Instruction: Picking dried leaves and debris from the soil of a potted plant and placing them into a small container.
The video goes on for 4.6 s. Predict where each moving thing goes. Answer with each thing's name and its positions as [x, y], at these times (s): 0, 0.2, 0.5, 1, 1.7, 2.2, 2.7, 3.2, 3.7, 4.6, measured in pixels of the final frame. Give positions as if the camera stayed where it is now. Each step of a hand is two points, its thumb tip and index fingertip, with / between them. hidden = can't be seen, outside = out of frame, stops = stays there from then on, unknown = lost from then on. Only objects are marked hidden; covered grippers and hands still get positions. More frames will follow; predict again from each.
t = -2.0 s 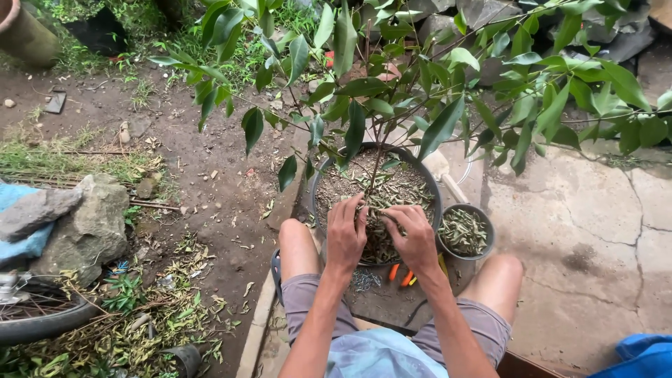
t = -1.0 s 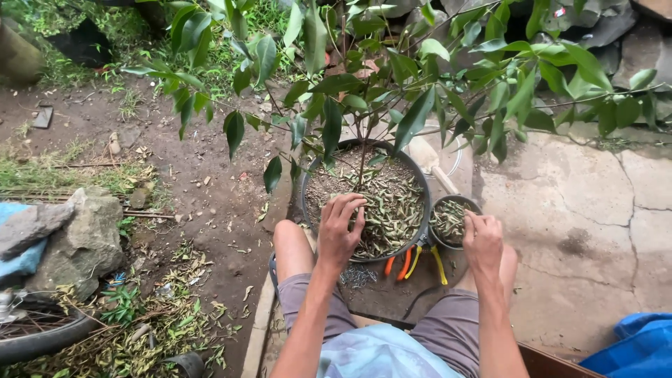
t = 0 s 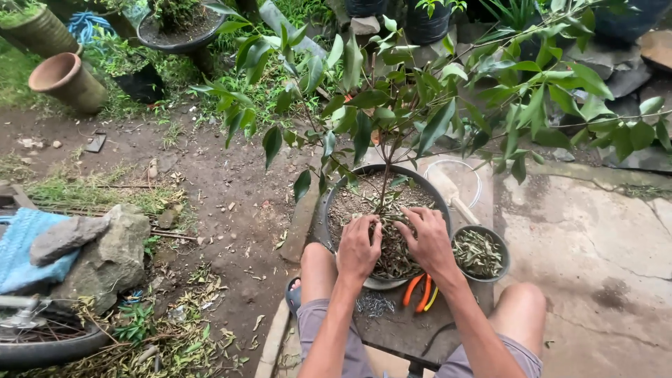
bunch of dried leaves: [391, 239] [382, 239] [391, 238] [391, 233] [389, 220] [386, 224] [392, 227] [393, 235] [402, 233] [389, 228]
left hand: [379, 224]/[378, 223] [373, 225]/[373, 219] [378, 227]/[383, 225] [373, 225]/[374, 213] [382, 229]/[383, 209] [389, 229]/[385, 216] stops
right hand: [398, 223]/[401, 210] [381, 231]/[381, 222] [399, 219]/[396, 213] [406, 220]/[394, 210] [396, 230]/[396, 208] [400, 223]/[397, 210] [407, 224]/[404, 204] [405, 224]/[403, 214] [483, 238]/[484, 226] [400, 229]/[399, 217]

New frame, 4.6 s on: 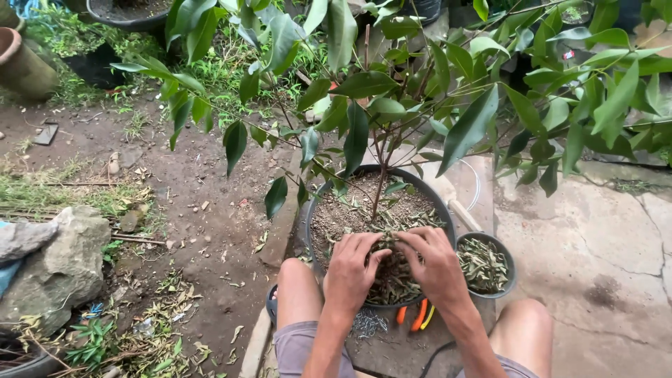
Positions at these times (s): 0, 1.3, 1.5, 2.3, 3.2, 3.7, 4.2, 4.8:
bunch of dried leaves: [386, 249] [392, 249] [389, 252] [398, 260] [398, 260] [393, 252] stops
left hand: [387, 251]/[380, 234] [385, 250]/[382, 239] [383, 249]/[380, 238] [381, 248]/[378, 238] [378, 248]/[380, 230] [374, 271]/[379, 239] [387, 252]/[383, 241] [394, 257]/[383, 236]
right hand: [399, 249]/[397, 235] [397, 252]/[398, 227] [394, 250]/[393, 230] [423, 244]/[424, 231] [383, 293]/[389, 248] [406, 246]/[410, 223] [394, 245]/[390, 241] [403, 247]/[397, 248]

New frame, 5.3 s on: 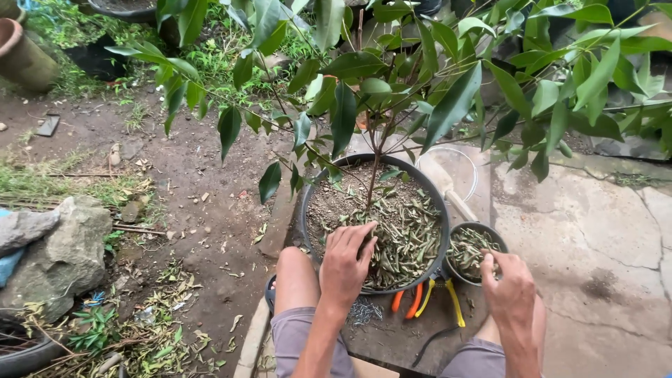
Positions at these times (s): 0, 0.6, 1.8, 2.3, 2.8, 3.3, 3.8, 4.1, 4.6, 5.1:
bunch of dried leaves: [394, 246] [377, 243] [380, 248] [376, 251] [373, 255] [374, 253] [379, 252] [394, 253] [394, 253] [369, 242]
left hand: [376, 242]/[374, 221] [377, 244]/[372, 223] [370, 241]/[370, 228] [368, 239]/[370, 235] [366, 242]/[370, 231] [367, 242]/[371, 232] [385, 262]/[378, 234] [396, 290]/[386, 232] [376, 250]/[365, 223] [355, 263]/[357, 238]
right hand: [488, 260]/[488, 253] [381, 252]/[377, 225] [386, 240]/[383, 223] [388, 243]/[375, 228] [382, 244]/[376, 236] [385, 254]/[381, 242] [389, 250]/[385, 239] [421, 242]/[421, 231] [469, 261]/[474, 243] [388, 248]/[380, 230]

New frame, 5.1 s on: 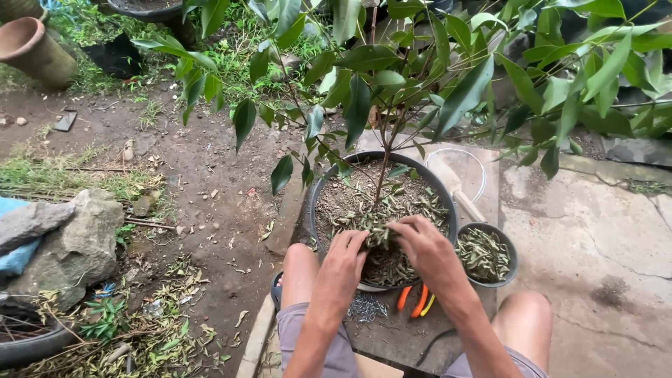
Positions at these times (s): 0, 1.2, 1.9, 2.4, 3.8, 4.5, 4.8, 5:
bunch of dried leaves: [379, 235] [386, 241] [387, 236] [386, 240] [391, 244] [401, 243] stops
left hand: [365, 255]/[367, 232] [369, 266]/[367, 239] [376, 225]/[378, 223] [374, 225]/[377, 225] [376, 227]/[377, 227] [377, 227]/[378, 228] [391, 252]/[396, 234] [379, 253]/[372, 227]
right hand: [398, 243]/[390, 224] [405, 254]/[411, 221] [398, 239]/[398, 218] [403, 237]/[397, 222] [409, 235]/[406, 226] [476, 240]/[480, 232] [485, 249]/[493, 231] [395, 275]/[398, 230]

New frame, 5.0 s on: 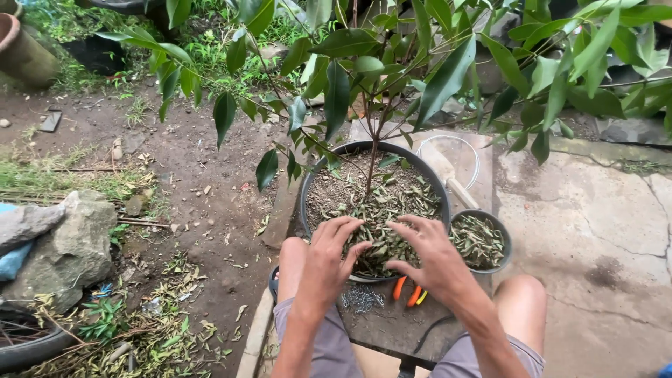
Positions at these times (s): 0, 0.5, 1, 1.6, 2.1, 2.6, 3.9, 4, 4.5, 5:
left hand: [369, 245]/[360, 219] [371, 246]/[371, 223] [367, 236]/[371, 216] [377, 240]/[385, 219] [344, 228]/[334, 208] [358, 202]/[354, 188] [368, 238]/[364, 213] [373, 242]/[373, 216] [358, 254]/[352, 213] [363, 241]/[358, 207]
right hand: [386, 266]/[388, 221] [393, 243]/[399, 214] [390, 234]/[384, 213] [404, 233]/[398, 218] [475, 248]/[479, 238] [414, 197]/[401, 184] [405, 225]/[406, 204] [394, 238]/[395, 210] [388, 253]/[385, 226] [397, 235]/[396, 222]

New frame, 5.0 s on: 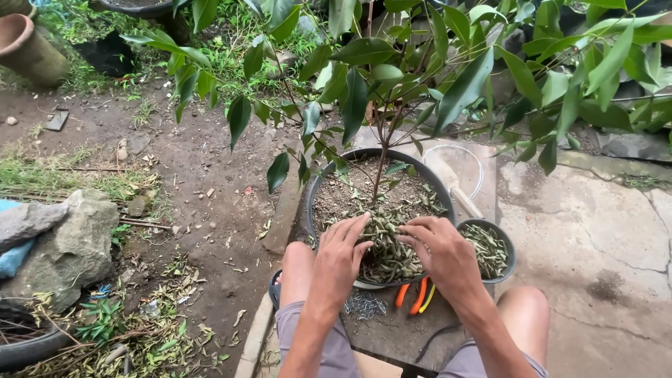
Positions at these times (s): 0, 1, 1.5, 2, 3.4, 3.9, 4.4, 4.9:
bunch of dried leaves: [383, 233] [396, 241] [388, 247] [388, 235] [393, 237] stops
left hand: [371, 247]/[367, 212] [375, 224]/[375, 212] [382, 250]/[380, 224] [366, 246]/[375, 218] [368, 226]/[376, 216] [369, 229]/[371, 213] [388, 236]/[386, 216] [333, 216]/[348, 199]
right hand: [404, 242]/[404, 228] [471, 245]/[475, 237] [385, 266]/[383, 226] [397, 251]/[398, 224] [408, 230]/[407, 215] [435, 241]/[437, 218] [492, 248]/[492, 227] [412, 175]/[401, 174]

